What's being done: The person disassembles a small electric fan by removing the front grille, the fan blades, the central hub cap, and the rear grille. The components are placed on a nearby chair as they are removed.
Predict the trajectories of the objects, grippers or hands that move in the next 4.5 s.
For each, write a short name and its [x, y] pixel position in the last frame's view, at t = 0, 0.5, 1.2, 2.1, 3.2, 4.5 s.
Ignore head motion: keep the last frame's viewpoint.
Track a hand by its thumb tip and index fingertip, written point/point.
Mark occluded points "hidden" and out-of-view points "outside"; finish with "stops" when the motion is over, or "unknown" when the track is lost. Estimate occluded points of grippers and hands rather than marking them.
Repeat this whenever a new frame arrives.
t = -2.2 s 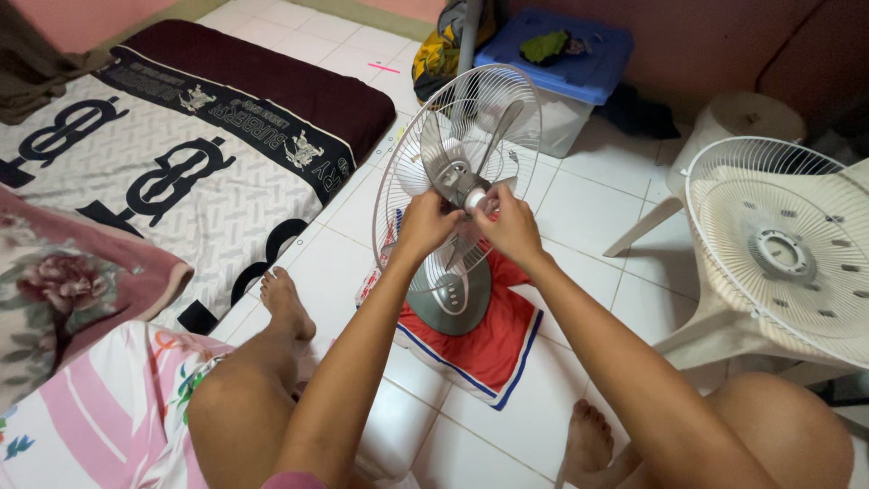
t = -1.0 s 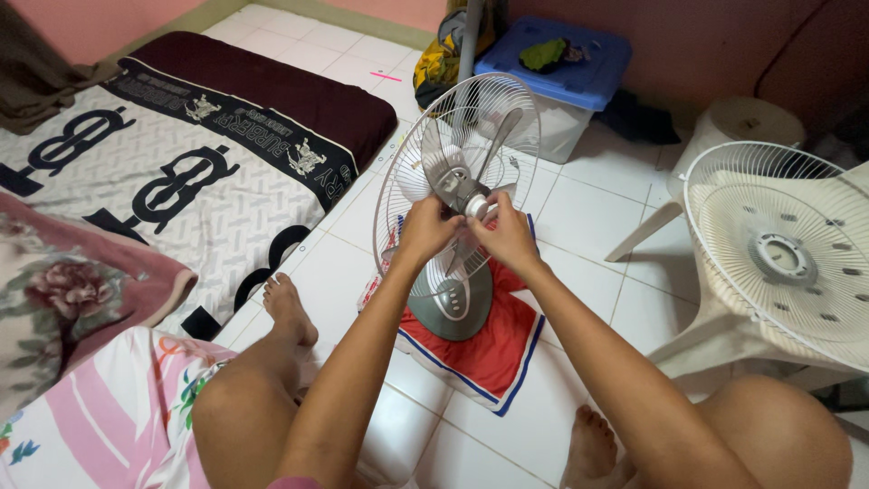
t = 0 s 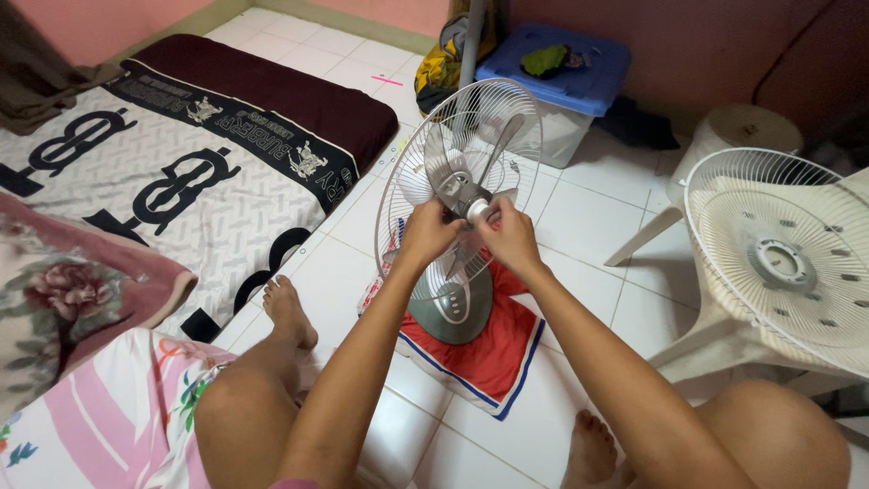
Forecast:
right hand: [474, 206]/[488, 203] [473, 217]/[488, 208] [475, 228]/[484, 228] [477, 229]/[488, 231] [477, 232]/[490, 219] [484, 222]/[496, 206]

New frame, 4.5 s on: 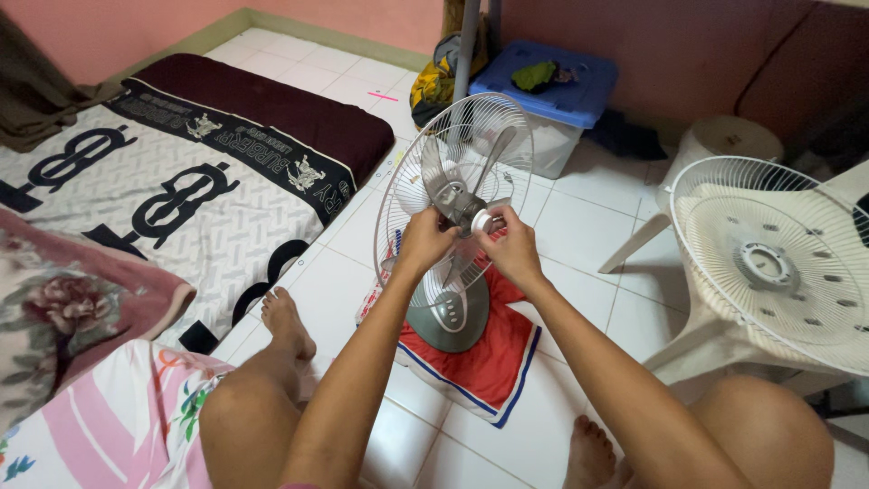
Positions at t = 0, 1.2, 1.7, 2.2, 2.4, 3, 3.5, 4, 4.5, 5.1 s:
white round hub cap: [483, 223] [786, 244] [792, 278] [796, 306] stops
right hand: [478, 232]/[489, 217] [788, 245]/[801, 247] [780, 294]/[813, 303] [497, 244]/[512, 192] [460, 239]/[483, 192] [454, 238]/[478, 194] [456, 239]/[479, 199] [454, 238]/[481, 201] stops

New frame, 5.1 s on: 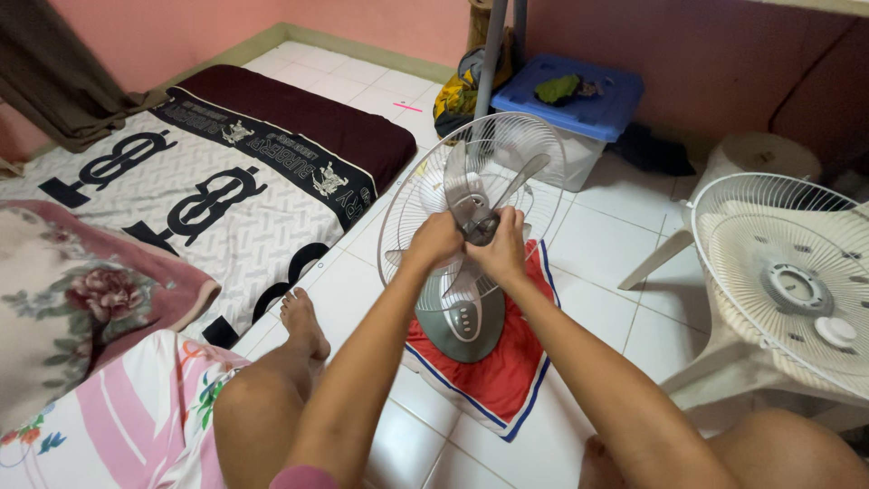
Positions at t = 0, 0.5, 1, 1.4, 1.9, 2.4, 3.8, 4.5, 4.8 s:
translucent gray five-blade fan propeller: [478, 223] [474, 218] [482, 223] [476, 225] [478, 224] [507, 238] [524, 234] [645, 192] [637, 147]
white desk fan body with rear wire grille: [464, 235] [461, 232] [466, 234] [461, 231] [463, 231] [421, 192] [466, 242] stops
left hand: [458, 235]/[458, 229] [438, 226]/[447, 216] [458, 224]/[489, 205] [458, 228]/[484, 203] [458, 231]/[486, 204] [432, 198]/[442, 183] [499, 258]/[510, 240] [442, 261]/[452, 253] [438, 269]/[447, 265]
right hand: [466, 243]/[497, 215] [454, 231]/[498, 216] [456, 231]/[496, 215] [454, 236]/[491, 214] [456, 237]/[491, 214] [483, 251]/[524, 233] [497, 264]/[541, 195] [707, 196]/[644, 146] [706, 144]/[632, 95]

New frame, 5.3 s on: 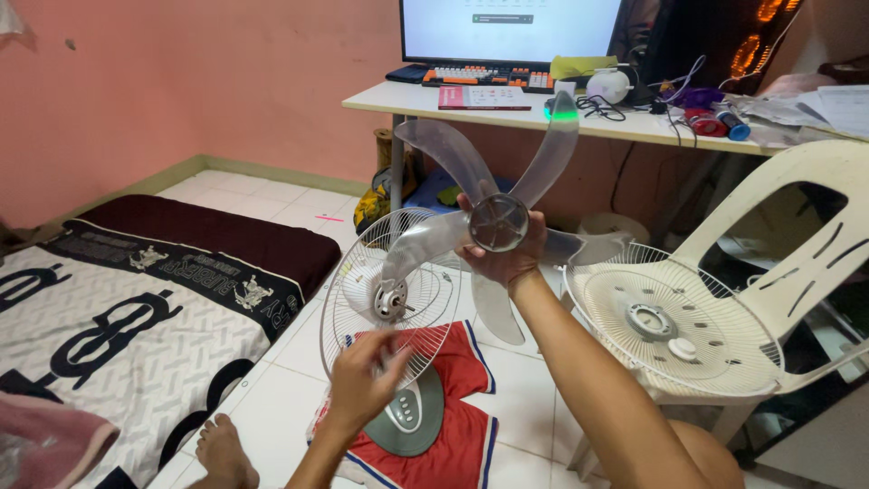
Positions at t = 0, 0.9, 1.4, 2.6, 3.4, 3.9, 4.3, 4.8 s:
translucent gray five-blade fan propeller: [498, 223] [496, 177] [477, 146] [703, 289] [679, 321] [685, 317] stops
left hand: [406, 351]/[397, 332] [418, 475]/[414, 471] [400, 480]/[396, 478] outside [425, 448]/[415, 447] [346, 325]/[313, 290] [335, 331]/[326, 316] [332, 331]/[327, 315]
right hand: [544, 214]/[485, 188] [507, 176]/[479, 161] [448, 173]/[485, 103] [682, 293]/[703, 277] [652, 319]/[682, 301] [478, 299]/[485, 284] [421, 324]/[415, 337] [410, 319]/[410, 321]

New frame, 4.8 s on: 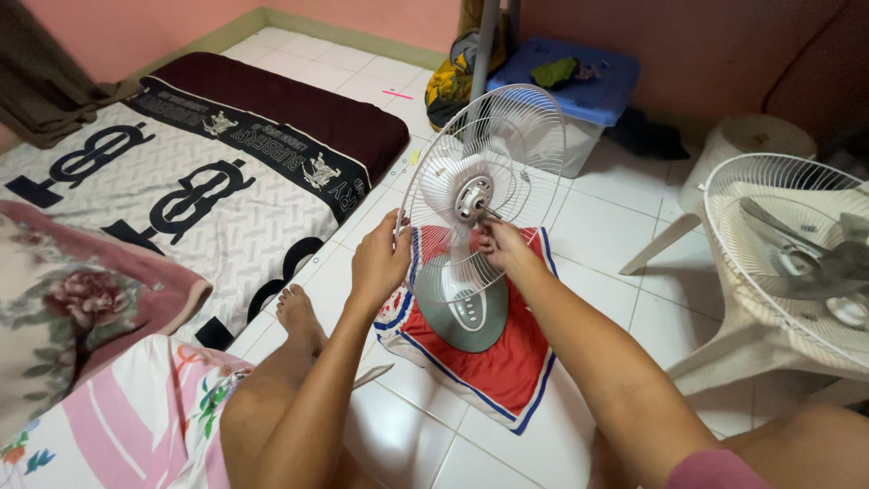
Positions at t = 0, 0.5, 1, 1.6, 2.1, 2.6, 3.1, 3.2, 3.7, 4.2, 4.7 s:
right hand: [484, 217]/[484, 220] [559, 232]/[557, 243] [534, 356]/[524, 343] [525, 203]/[521, 222] [464, 201]/[480, 215] [462, 208]/[483, 213] [465, 221]/[487, 203] [465, 220]/[487, 201] [466, 189]/[475, 218] [466, 196]/[478, 214] [471, 220]/[485, 186]

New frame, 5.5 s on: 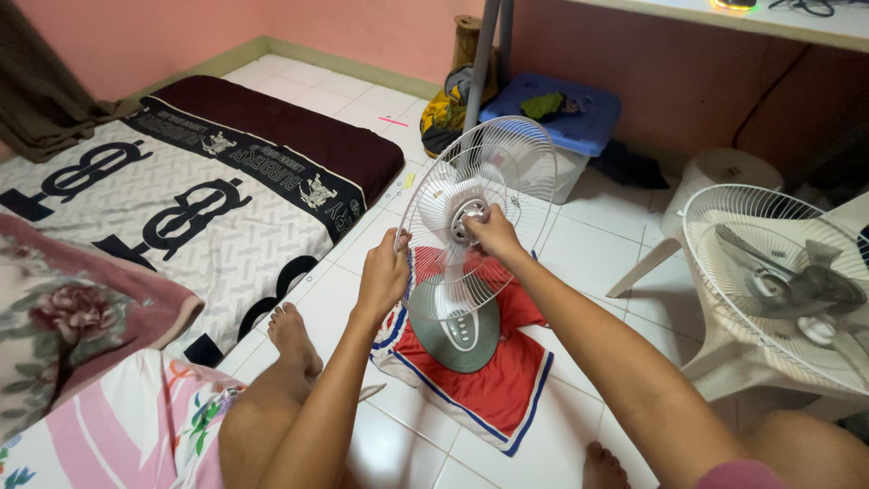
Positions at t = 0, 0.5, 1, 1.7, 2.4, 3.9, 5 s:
right hand: [465, 219]/[482, 218] [466, 238]/[477, 213] [482, 214]/[476, 226] [466, 236]/[475, 210] [468, 217]/[480, 215] [464, 225]/[477, 220] [479, 210]/[470, 221]

